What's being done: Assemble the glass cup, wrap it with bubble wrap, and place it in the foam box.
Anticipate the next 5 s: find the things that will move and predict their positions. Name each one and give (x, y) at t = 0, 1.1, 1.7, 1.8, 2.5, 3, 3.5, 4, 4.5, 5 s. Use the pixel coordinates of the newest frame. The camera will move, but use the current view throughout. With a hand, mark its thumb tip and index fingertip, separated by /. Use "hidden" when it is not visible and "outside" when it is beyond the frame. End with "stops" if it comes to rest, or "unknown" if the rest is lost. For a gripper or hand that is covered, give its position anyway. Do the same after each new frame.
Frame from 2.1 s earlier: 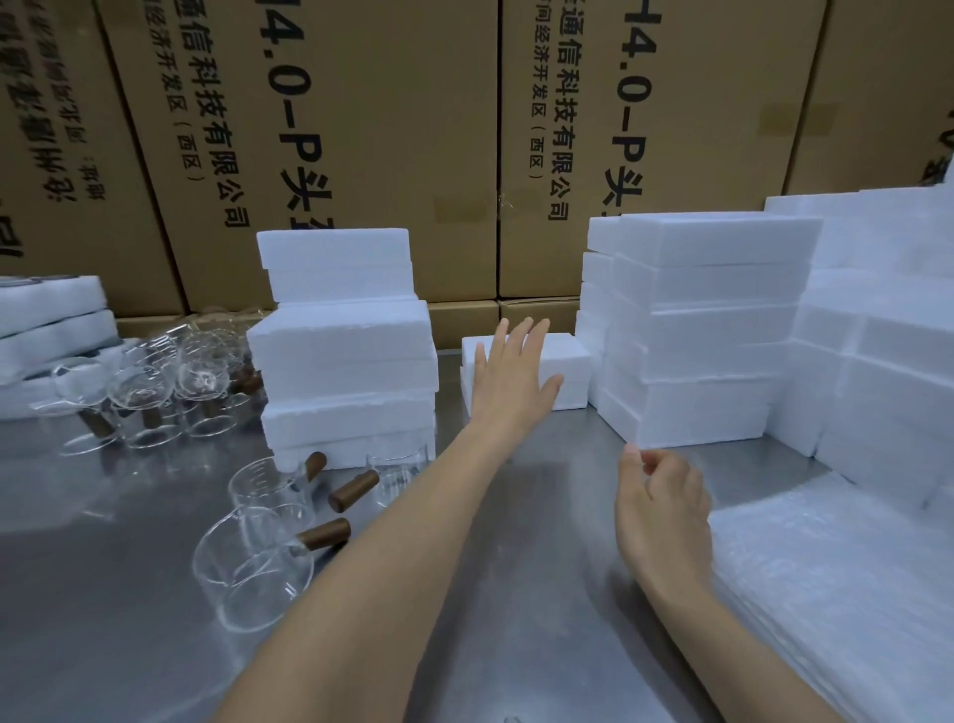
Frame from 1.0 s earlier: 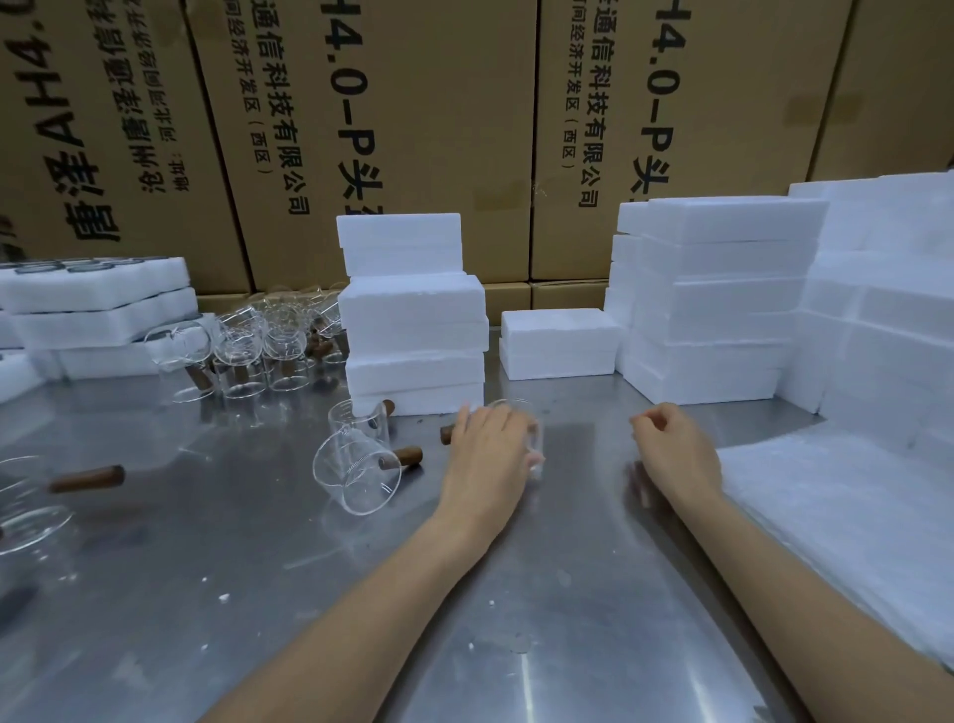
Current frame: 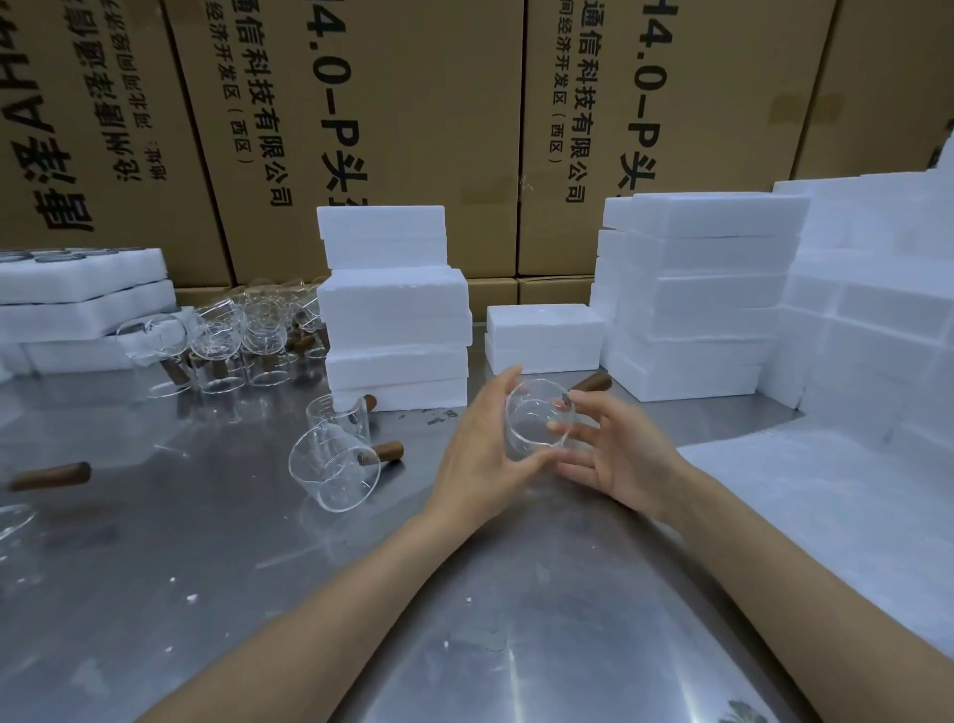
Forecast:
glass cup with wooden handle: (537, 416) (538, 418) (544, 436) (547, 434) (551, 422) (561, 415) (541, 409) (549, 404) (549, 397) (571, 392)
left hand: (564, 445)/(527, 363) (583, 431)/(548, 388) (542, 399)/(549, 397) (534, 409)/(548, 393) (586, 458)/(570, 397) (603, 464)/(575, 366) (554, 357)/(558, 381) (523, 344)/(556, 358) (597, 413)/(560, 367) (565, 423)/(570, 355)
right hand: (560, 395)/(546, 405) (597, 413)/(602, 427) (598, 417)/(612, 425) (599, 421)/(612, 428) (594, 428)/(597, 438) (595, 428)/(615, 432) (577, 388)/(582, 442) (569, 419)/(583, 451) (578, 427)/(588, 454) (576, 405)/(601, 447)

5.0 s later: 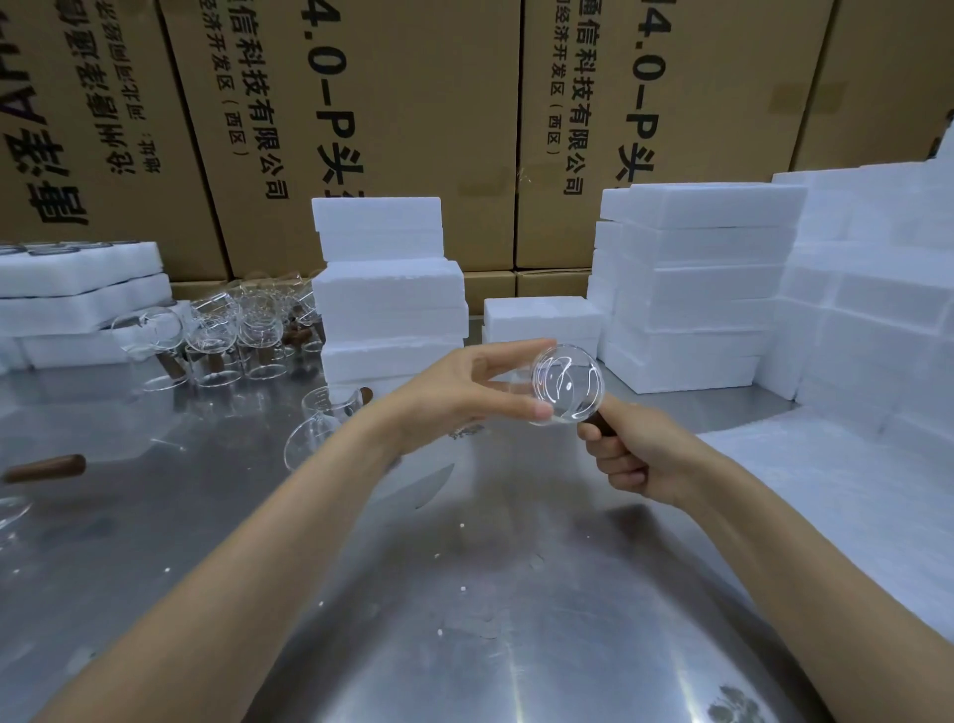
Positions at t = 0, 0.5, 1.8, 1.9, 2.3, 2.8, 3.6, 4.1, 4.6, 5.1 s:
glass cup with wooden handle: (566, 383) (550, 398) (541, 415) (543, 413) (524, 388) (528, 377) (546, 370) (561, 373) (540, 371) (537, 368)
left hand: (559, 412)/(565, 345) (549, 355)/(547, 358) (570, 394)/(565, 362) (571, 392)/(569, 359) (561, 366)/(521, 346) (546, 407)/(521, 329) (548, 398)/(527, 331) (563, 405)/(493, 308) (542, 397)/(521, 330) (553, 366)/(509, 336)
right hand: (572, 396)/(596, 437) (576, 411)/(589, 440) (562, 415)/(595, 444) (565, 421)/(604, 441) (574, 372)/(553, 383) (581, 356)/(566, 365) (546, 369)/(545, 368) (565, 376)/(554, 386) (548, 377)/(556, 369) (550, 380)/(535, 389)

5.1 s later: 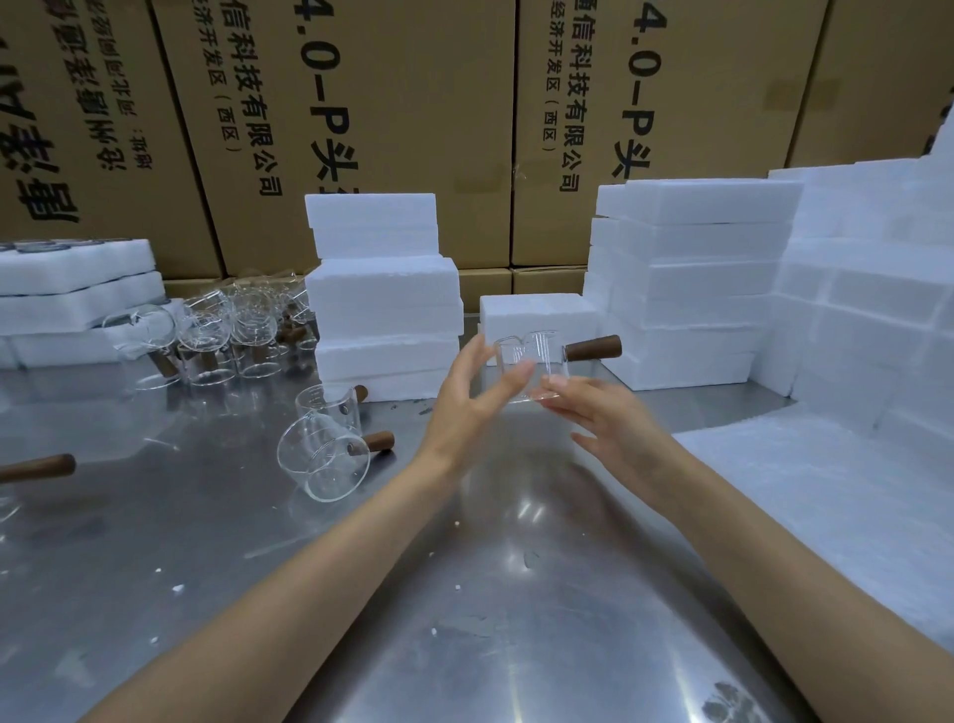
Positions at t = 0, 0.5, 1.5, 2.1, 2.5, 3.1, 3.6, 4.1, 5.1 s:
glass cup with wooden handle: (532, 365) (528, 378) (540, 430) (543, 432) (543, 432) (543, 432) (543, 432) (543, 432) (547, 414)
bubble wrap sheet: (835, 502) (835, 502) (835, 502) (880, 498) (769, 491) (688, 426) (532, 374) (554, 395) (524, 370)
left hand: (548, 363)/(504, 333) (531, 377)/(508, 349) (563, 427)/(520, 383) (546, 406)/(515, 376) (553, 398)/(536, 368) (612, 414)/(619, 416) (459, 319)/(464, 326) (559, 373)/(547, 328) (496, 404)/(486, 319)
right hand: (545, 377)/(530, 386) (596, 342)/(582, 365) (641, 404)/(643, 401) (737, 397)/(739, 398) (733, 319)/(739, 341) (750, 307)/(734, 318) (546, 414)/(556, 383) (573, 389)/(594, 391) (595, 361)/(584, 390)

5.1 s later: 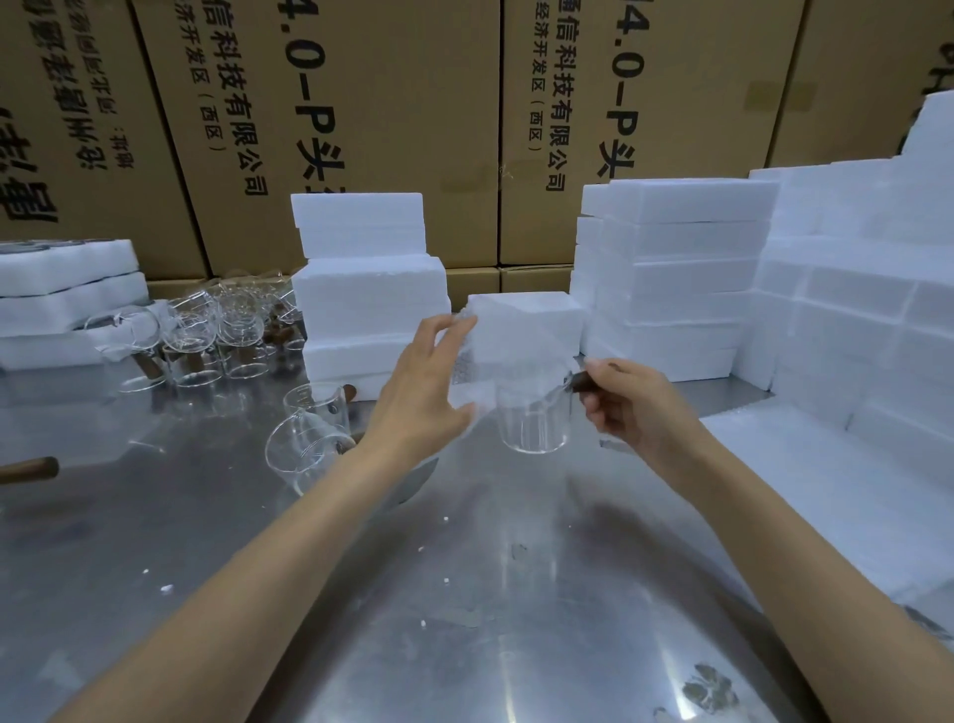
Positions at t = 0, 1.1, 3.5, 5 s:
glass cup with wooden handle: (534, 410) (566, 412) (543, 416) (538, 456)
bubble wrap sheet: (510, 365) (487, 367) (600, 424) (553, 404)
left hand: (484, 400)/(473, 317) (531, 413)/(598, 333) (553, 448)/(540, 375) (562, 482)/(561, 434)
right hand: (580, 357)/(569, 386) (569, 370)/(557, 373) (600, 389)/(594, 396) (568, 370)/(564, 379)

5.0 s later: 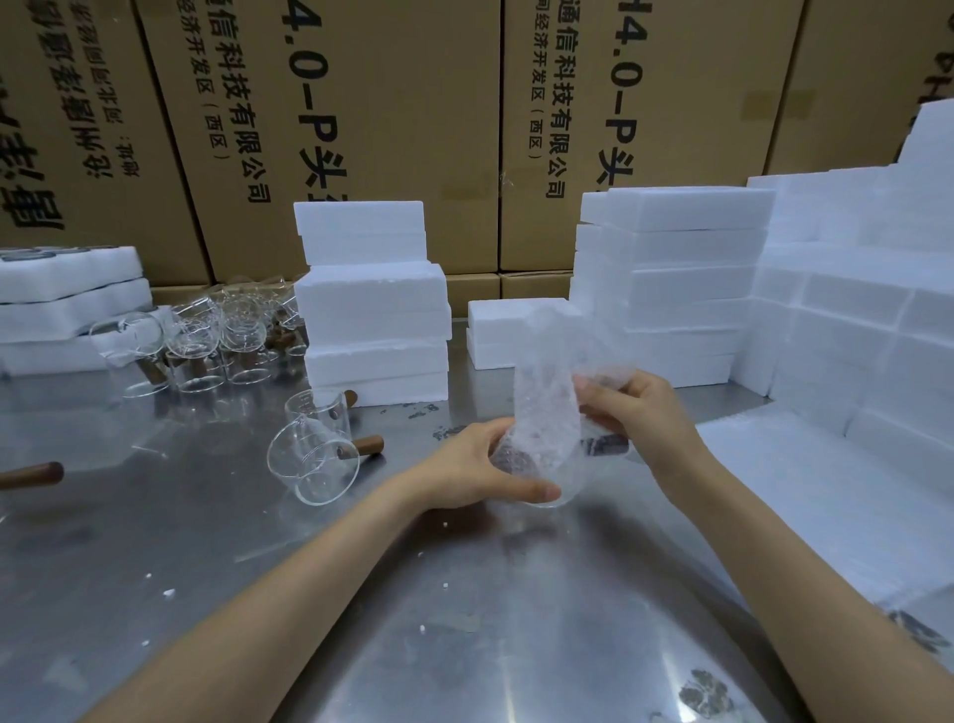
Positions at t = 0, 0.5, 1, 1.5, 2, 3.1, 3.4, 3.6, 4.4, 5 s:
bubble wrap sheet: (552, 410) (523, 423) (524, 431) (529, 446) (539, 456) (529, 468) stops
white foam box lid: (371, 288) (371, 288) (371, 288) (371, 288) (371, 288) (371, 288) (371, 288) (371, 288) (387, 280) (544, 352)
white foam box base: (377, 326) (377, 326) (377, 326) (377, 326) (377, 326) (377, 326) (377, 326) (377, 326) (389, 316) (545, 396)
left hand: (561, 488)/(559, 440) (559, 451)/(546, 394) (553, 449)/(558, 410) (547, 446)/(528, 408) (553, 461)/(522, 461) (558, 455)/(554, 463) (441, 351)/(462, 345) (349, 290)/(339, 271) (343, 284)/(330, 300) (474, 345)/(497, 351)
right hand: (566, 377)/(562, 385) (550, 404)/(527, 407) (542, 408)/(526, 385) (558, 422)/(565, 454) (563, 414)/(524, 421) (539, 409)/(536, 442) (579, 363)/(536, 377) (569, 338)/(527, 346) (466, 259)/(453, 281) (637, 338)/(618, 355)

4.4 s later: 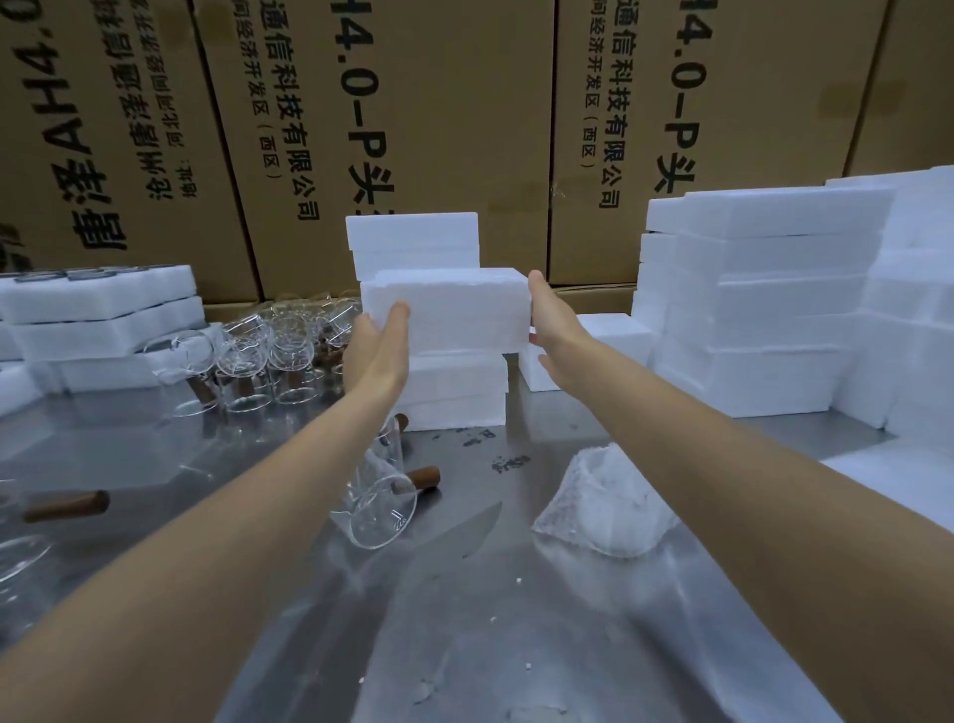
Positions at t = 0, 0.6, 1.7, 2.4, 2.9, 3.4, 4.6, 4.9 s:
glass cup with wooden handle: (617, 507) (617, 507) (617, 507) (623, 509) (653, 461) (604, 422) (636, 436) (636, 436)
bubble wrap sheet: (605, 504) (605, 504) (605, 504) (614, 506) (646, 458) (600, 418) (620, 437) (620, 437)
white foam box lid: (446, 295) (634, 378) (654, 419) (467, 328) (483, 324) (501, 320) (638, 371) (633, 393)
white foam box base: (449, 335) (640, 432) (689, 488) (654, 474) stops
left hand: (398, 300)/(381, 317) (548, 369)/(569, 374) (610, 434)/(574, 365) (431, 373)/(483, 372) (449, 366)/(484, 365) (469, 362)/(491, 366) (608, 405)/(534, 350) (612, 403)/(558, 355)
right hand: (531, 271)/(513, 296) (739, 362)/(707, 379) (767, 397)/(754, 445) (711, 416)/(701, 473) (701, 400)/(722, 429) (653, 390)/(651, 404) (742, 355)/(710, 355) (728, 361)/(716, 405)

